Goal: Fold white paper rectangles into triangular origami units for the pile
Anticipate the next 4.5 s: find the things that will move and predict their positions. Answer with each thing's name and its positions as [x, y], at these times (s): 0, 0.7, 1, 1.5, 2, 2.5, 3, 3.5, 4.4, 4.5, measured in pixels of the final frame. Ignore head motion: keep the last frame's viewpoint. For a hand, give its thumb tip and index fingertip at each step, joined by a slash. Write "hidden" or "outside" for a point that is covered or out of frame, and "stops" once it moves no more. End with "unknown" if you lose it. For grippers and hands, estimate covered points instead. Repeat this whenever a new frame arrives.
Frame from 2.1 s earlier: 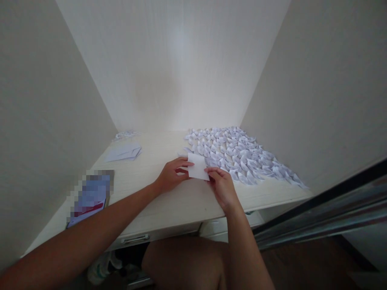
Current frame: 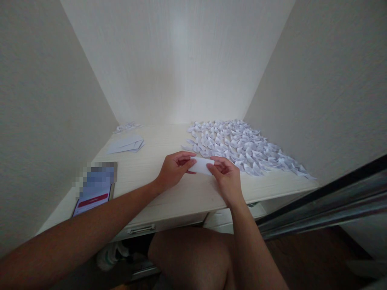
white paper sheet: [202, 165] [202, 167] [200, 172] [202, 175] [202, 175] [203, 173] [204, 171] [207, 169] [210, 171] [210, 171]
left hand: [197, 161]/[196, 156] [197, 161]/[196, 158] [200, 165]/[199, 158] [201, 166]/[196, 156] [200, 164]/[195, 155] [202, 167]/[197, 156] [203, 172]/[198, 155] [207, 178]/[202, 161] [203, 182]/[209, 171] [204, 183]/[211, 173]
right hand: [207, 163]/[210, 159] [207, 162]/[208, 162] [202, 167]/[201, 170] [202, 165]/[201, 169] [204, 163]/[202, 165] [204, 161]/[204, 165] [208, 160]/[207, 164] [212, 159]/[212, 163] [215, 159]/[215, 165] [214, 159]/[215, 166]

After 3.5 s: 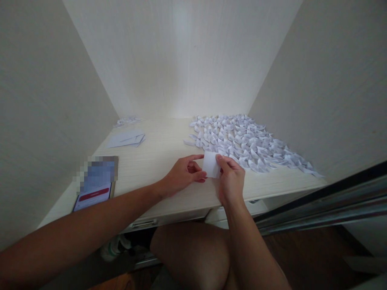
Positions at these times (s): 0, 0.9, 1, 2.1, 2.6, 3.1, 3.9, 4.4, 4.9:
white paper sheet: [211, 164] [214, 166] [214, 167] [209, 159] [208, 160] [208, 161] [204, 168] [204, 166] [206, 164]
left hand: [211, 174]/[205, 157] [206, 178]/[213, 167] [207, 179]/[215, 169] [204, 166]/[204, 164] [205, 163]/[201, 150] [206, 162]/[203, 155] [207, 165]/[203, 160] [206, 165]/[204, 157] [207, 165]/[203, 154]
right hand: [216, 155]/[216, 159] [219, 155]/[220, 161] [219, 155]/[219, 161] [210, 164]/[211, 166] [208, 161]/[212, 165] [207, 161]/[214, 155] [204, 164]/[203, 168] [205, 165]/[203, 169] [209, 160]/[207, 163]

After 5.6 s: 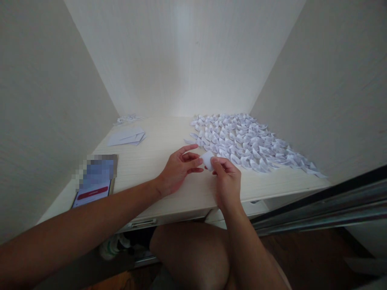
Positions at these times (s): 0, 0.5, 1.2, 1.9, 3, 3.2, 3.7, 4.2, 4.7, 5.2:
white paper sheet: [208, 160] [206, 162] [210, 162] [205, 165] [199, 175] [199, 173] [199, 173] [198, 173] [201, 173] [202, 175]
left hand: [204, 160]/[199, 146] [206, 158]/[200, 161] [213, 167]/[204, 174] [206, 160]/[207, 156] [195, 169]/[197, 167] [196, 167]/[197, 163] [195, 168]/[198, 167] [194, 166]/[197, 166] [196, 171]/[199, 174] [196, 174]/[199, 178]
right hand: [213, 157]/[211, 162] [209, 159]/[208, 162] [211, 159]/[212, 163] [208, 160]/[205, 163] [203, 172]/[201, 168] [199, 174]/[196, 170] [198, 174]/[198, 171] [197, 174]/[198, 171] [196, 173]/[198, 171] [194, 178]/[198, 171]

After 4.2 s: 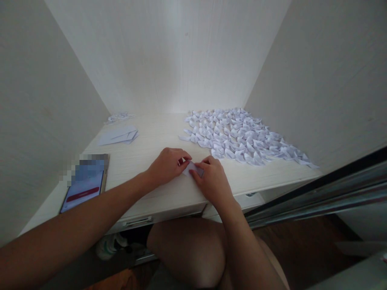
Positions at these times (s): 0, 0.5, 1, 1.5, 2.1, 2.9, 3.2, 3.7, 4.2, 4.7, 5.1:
left hand: [188, 162]/[191, 162] [190, 167]/[194, 170] [190, 170]/[193, 174] [190, 170]/[193, 175] [190, 170]/[194, 174] [190, 169]/[194, 173] [190, 168]/[193, 174] [190, 170]/[192, 175] [178, 172]/[178, 174] [189, 168]/[188, 167] [194, 169]/[200, 166]
right hand: [192, 169]/[193, 167] [191, 169]/[192, 167] [189, 174]/[193, 167] [190, 174]/[192, 167] [194, 177]/[193, 169] [194, 177]/[192, 169] [194, 177]/[192, 168] [194, 177]/[192, 167] [194, 176]/[194, 166] [195, 176]/[195, 156] [203, 166]/[201, 158]

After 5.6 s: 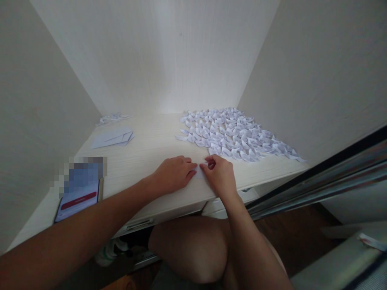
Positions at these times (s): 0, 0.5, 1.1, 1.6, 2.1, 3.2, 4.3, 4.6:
white paper sheet: [199, 170] [198, 170] [197, 170] [198, 169] [197, 172] hidden [200, 176] [205, 161]
left hand: [195, 170]/[195, 169] [195, 170]/[196, 168] [196, 172]/[196, 174] [194, 174]/[194, 175] [193, 177]/[195, 174] [201, 182]/[201, 177] [202, 175]/[194, 173] [210, 169]/[202, 161]
right hand: [203, 164]/[203, 160] [204, 171]/[197, 169] [201, 171]/[195, 171] [202, 170]/[195, 169] [202, 174]/[196, 166] [204, 186]/[201, 175] [204, 179]/[207, 163] [205, 161]/[207, 150]

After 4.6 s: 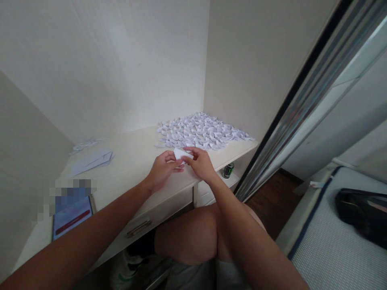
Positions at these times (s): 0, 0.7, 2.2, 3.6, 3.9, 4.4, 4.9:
left hand: [185, 159]/[180, 157] [182, 157]/[176, 151] [185, 161]/[176, 152] [185, 161]/[177, 152] [185, 160]/[180, 153] [186, 160]/[180, 158] [184, 157]/[177, 147]
right hand: [182, 157]/[182, 148] [182, 156]/[176, 149] [184, 157]/[180, 153] [185, 159]/[176, 152] [185, 157]/[179, 151] [185, 159]/[177, 156] [183, 158]/[179, 156]

